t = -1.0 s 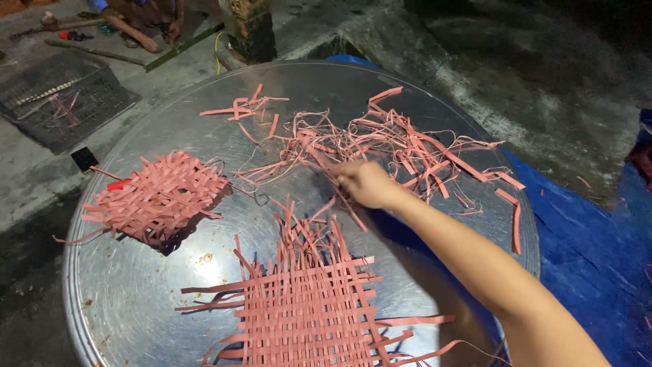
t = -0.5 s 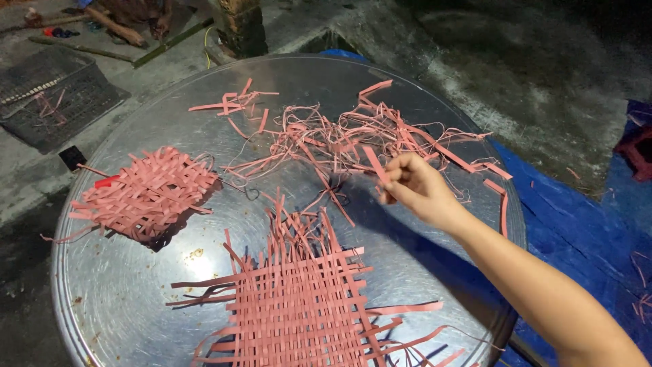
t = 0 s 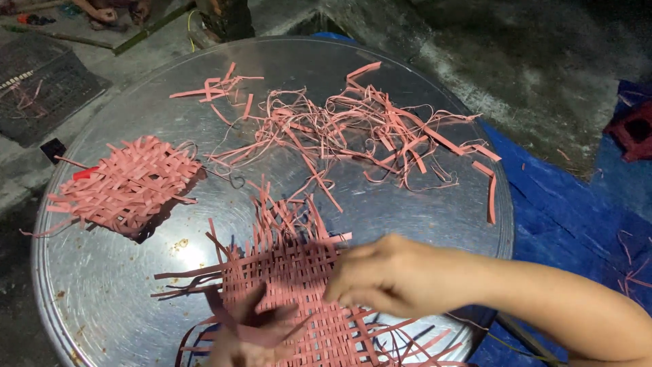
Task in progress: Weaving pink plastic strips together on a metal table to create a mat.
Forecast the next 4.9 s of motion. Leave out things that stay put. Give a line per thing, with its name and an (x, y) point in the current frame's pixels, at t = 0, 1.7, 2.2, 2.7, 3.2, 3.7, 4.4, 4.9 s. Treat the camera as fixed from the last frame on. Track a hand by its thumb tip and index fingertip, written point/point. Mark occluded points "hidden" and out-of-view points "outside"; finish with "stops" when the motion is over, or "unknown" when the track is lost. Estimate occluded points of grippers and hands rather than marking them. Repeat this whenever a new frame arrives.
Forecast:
pink plastic strip: hidden (304, 144) (361, 147) (348, 161) (332, 260) (311, 253) (280, 266) (278, 347)
right hand: (342, 304)/(329, 302) (318, 167)/(321, 169) (401, 155)/(400, 155) (403, 182)/(396, 179) (397, 233)/(394, 234) (333, 250)/(322, 244) (324, 308)/(300, 279) outside

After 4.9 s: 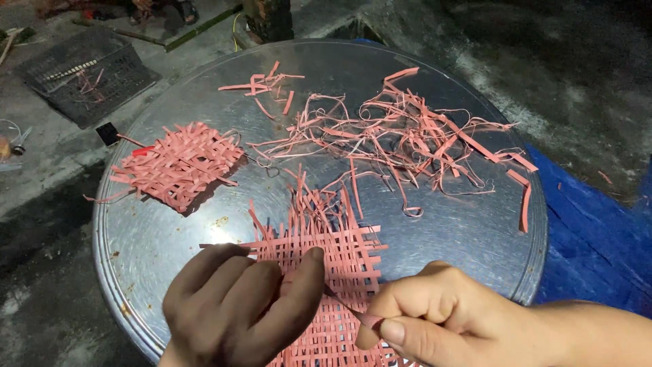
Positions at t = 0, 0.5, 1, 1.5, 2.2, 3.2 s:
pink plastic strip: (331, 295) (319, 319) (333, 290) (398, 200) (372, 210) (371, 206)
left hand: (299, 266)/(318, 259) (253, 287)/(290, 279) (281, 269)/(289, 267) (324, 269)/(334, 261) (382, 281)/(362, 256) (381, 280)/(365, 249)

